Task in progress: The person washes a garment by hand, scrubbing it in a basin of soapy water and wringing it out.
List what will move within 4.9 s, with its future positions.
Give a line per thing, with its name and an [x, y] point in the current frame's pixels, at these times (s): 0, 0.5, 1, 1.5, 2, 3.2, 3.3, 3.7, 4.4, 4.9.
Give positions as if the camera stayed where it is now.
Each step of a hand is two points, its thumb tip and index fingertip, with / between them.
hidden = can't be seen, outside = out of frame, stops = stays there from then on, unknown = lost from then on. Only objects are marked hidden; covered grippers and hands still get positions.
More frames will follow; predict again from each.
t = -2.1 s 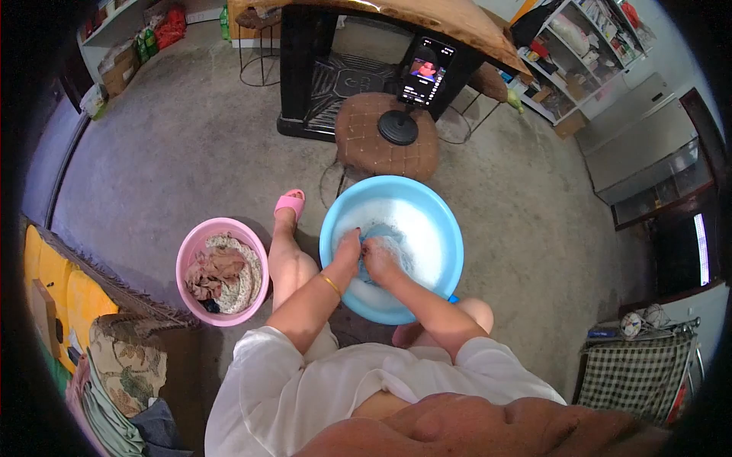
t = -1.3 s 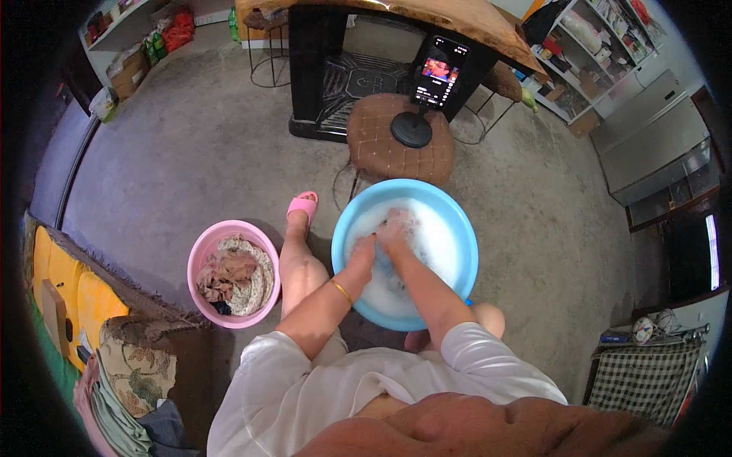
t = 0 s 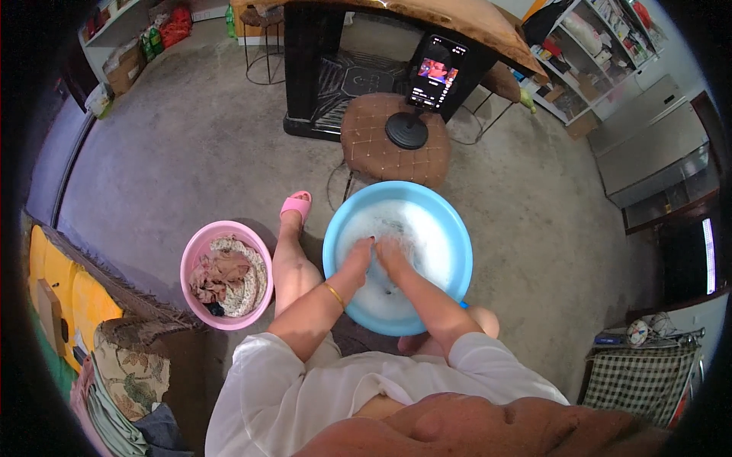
light blue garment: [383, 258] [385, 266] [384, 268] [388, 255] [377, 266] [386, 276] [385, 278] [397, 262] [398, 263] [390, 284]
left hand: [371, 237]/[373, 240] [367, 234]/[376, 238] [373, 244]/[373, 241] [373, 241]/[365, 238] [369, 242]/[363, 236] [384, 259]/[372, 244] [384, 258]/[373, 244] [377, 236]/[373, 233] [379, 251]/[377, 251] [384, 253]/[378, 244]
right hand: [378, 248]/[379, 244] [370, 237]/[374, 232] [386, 271]/[389, 260] [360, 258]/[364, 244] [366, 242]/[373, 231] [382, 246]/[389, 234] [382, 242]/[390, 232] [406, 233]/[406, 235] [369, 275]/[368, 259] [378, 236]/[382, 230]

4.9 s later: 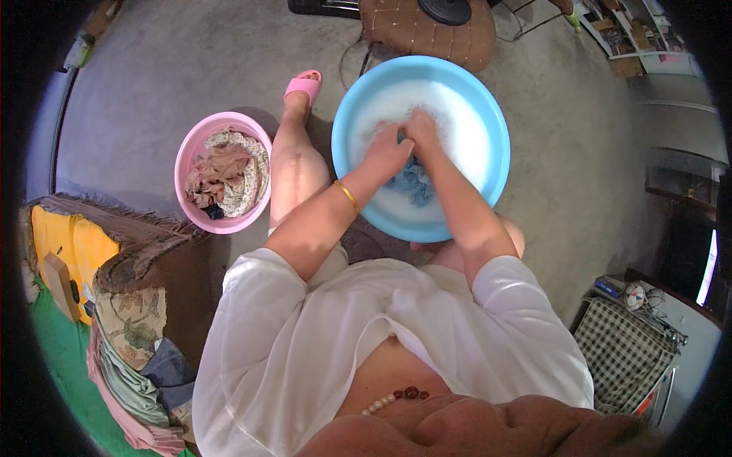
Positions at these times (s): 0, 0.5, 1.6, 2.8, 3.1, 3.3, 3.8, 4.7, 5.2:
light blue garment: [412, 177] [427, 142] [436, 146] [464, 162] [461, 145] [465, 124] [437, 153] [413, 132] [423, 153]
left hand: [409, 141]/[402, 129] [429, 163]/[421, 140] [407, 123]/[419, 123] [457, 114]/[459, 110] [528, 75]/[536, 81] [561, 57]/[569, 67] [415, 151]/[394, 120] [399, 106]/[418, 99] [377, 115]/[389, 109]
right hand: [402, 120]/[407, 113] [460, 109]/[455, 110] [468, 118]/[458, 107] [521, 124]/[518, 96] [460, 143]/[466, 96] [438, 145]/[427, 119] [478, 112]/[471, 100] [428, 164]/[426, 148] [462, 134]/[452, 134]

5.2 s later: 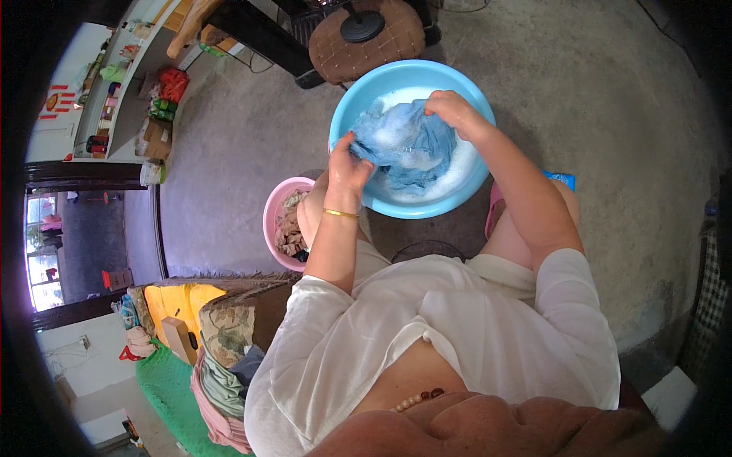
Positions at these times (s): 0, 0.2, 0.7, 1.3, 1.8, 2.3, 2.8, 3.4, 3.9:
light blue garment: [406, 141] [412, 138] [406, 150] [397, 138] [392, 131] [407, 128] [405, 128] [409, 124] [425, 133]
left hand: [351, 132]/[363, 123] [368, 148]/[378, 147] [390, 146]/[396, 140] [366, 125]/[383, 113] [350, 120]/[365, 105] [389, 148]/[391, 146] [389, 131]/[393, 126] [349, 99]/[364, 90] [412, 128]/[404, 93]
right hand: [424, 108]/[424, 114] [423, 96]/[420, 101] [399, 126]/[395, 132] [415, 132]/[416, 120] [414, 124]/[413, 128] [419, 90]/[412, 94] [422, 85]/[414, 80] [419, 108]/[408, 99] [414, 99]/[403, 99]

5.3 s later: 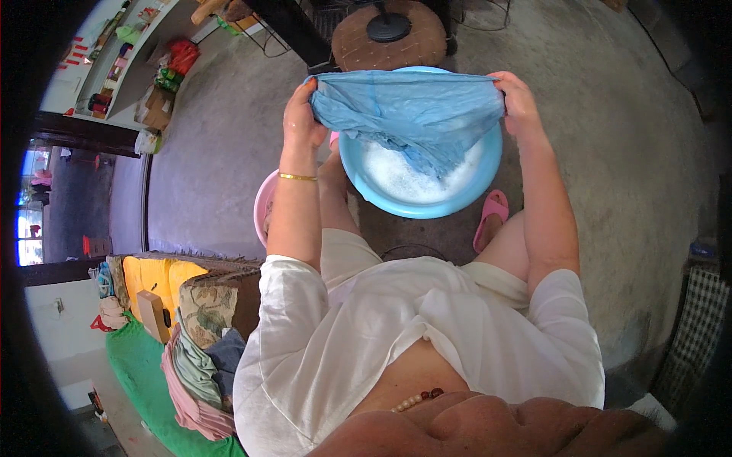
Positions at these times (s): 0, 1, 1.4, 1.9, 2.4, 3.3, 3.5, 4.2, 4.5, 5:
light blue garment: [412, 114] [457, 120] [451, 124] [428, 143] [414, 142] [418, 157] [420, 158] [411, 146] [412, 137] [418, 129]
left hand: [310, 81]/[321, 81] [426, 128]/[419, 127] [421, 136]/[418, 131] [389, 119]/[378, 105] [399, 117]/[387, 97] [413, 115]/[424, 117] [405, 110]/[417, 118] [394, 115]/[404, 98] [366, 100]/[373, 89] [382, 83]/[387, 79]
right hand: [496, 83]/[486, 77] [487, 75]/[470, 69] [480, 74]/[463, 69] [465, 125]/[458, 114] [439, 89]/[421, 104] [434, 129]/[412, 101] [431, 136]/[410, 110] [431, 127]/[417, 111] [456, 110]/[448, 106] [473, 93]/[478, 89]

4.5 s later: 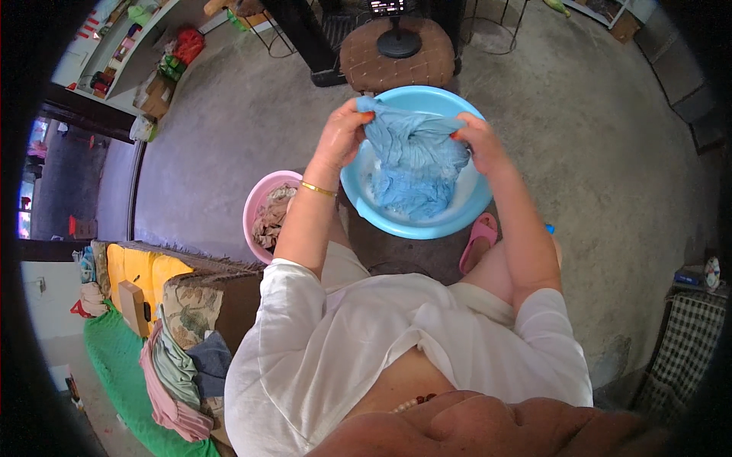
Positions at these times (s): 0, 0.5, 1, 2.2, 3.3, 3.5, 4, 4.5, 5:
light blue garment: [413, 158] [419, 150] [415, 166] [411, 165] [426, 157] [426, 150] [419, 132] [425, 150] [434, 158]
left hand: [371, 116]/[380, 106] [389, 101]/[394, 98] [432, 103]/[436, 105] [389, 121]/[395, 120] [391, 126]/[395, 120] [399, 113]/[403, 110] [403, 85]/[409, 85] [379, 109]/[384, 108] [406, 138]/[405, 136]
right hand: [458, 135]/[450, 130] [476, 119]/[481, 115] [437, 140]/[429, 141] [433, 141]/[430, 130] [485, 106]/[476, 98] [494, 103]/[482, 93] [432, 154]/[437, 139] [462, 130]/[454, 123] [463, 124]/[451, 116]

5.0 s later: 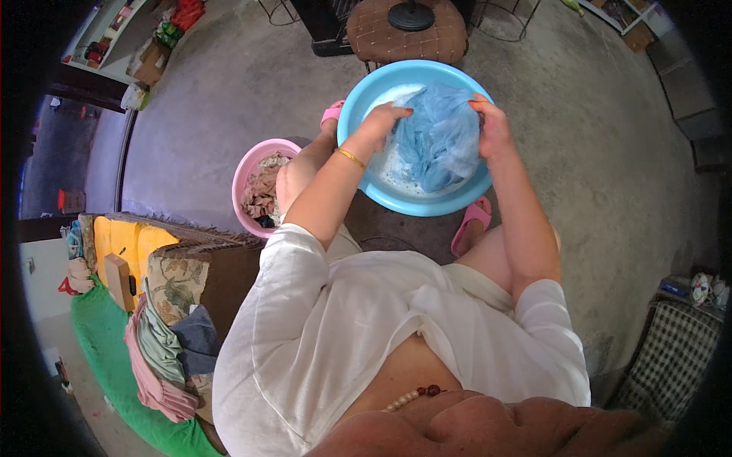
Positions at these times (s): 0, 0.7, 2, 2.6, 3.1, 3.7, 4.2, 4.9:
light blue garment: [437, 135] [418, 109] [433, 99] [445, 83] [447, 95] [407, 136] [422, 150] [437, 130]
left hand: [409, 112]/[408, 110] [387, 43]/[399, 45] outside [392, 116]/[386, 90] [384, 79]/[395, 80] [392, 85]/[392, 80] [417, 113]/[414, 92] [406, 123]/[399, 103]
right hand: [471, 104]/[460, 94] [447, 118]/[457, 100] [494, 69]/[481, 48] outside [514, 28]/[490, 22] [448, 143]/[456, 140] [432, 115]/[429, 101] [474, 94]/[464, 81]

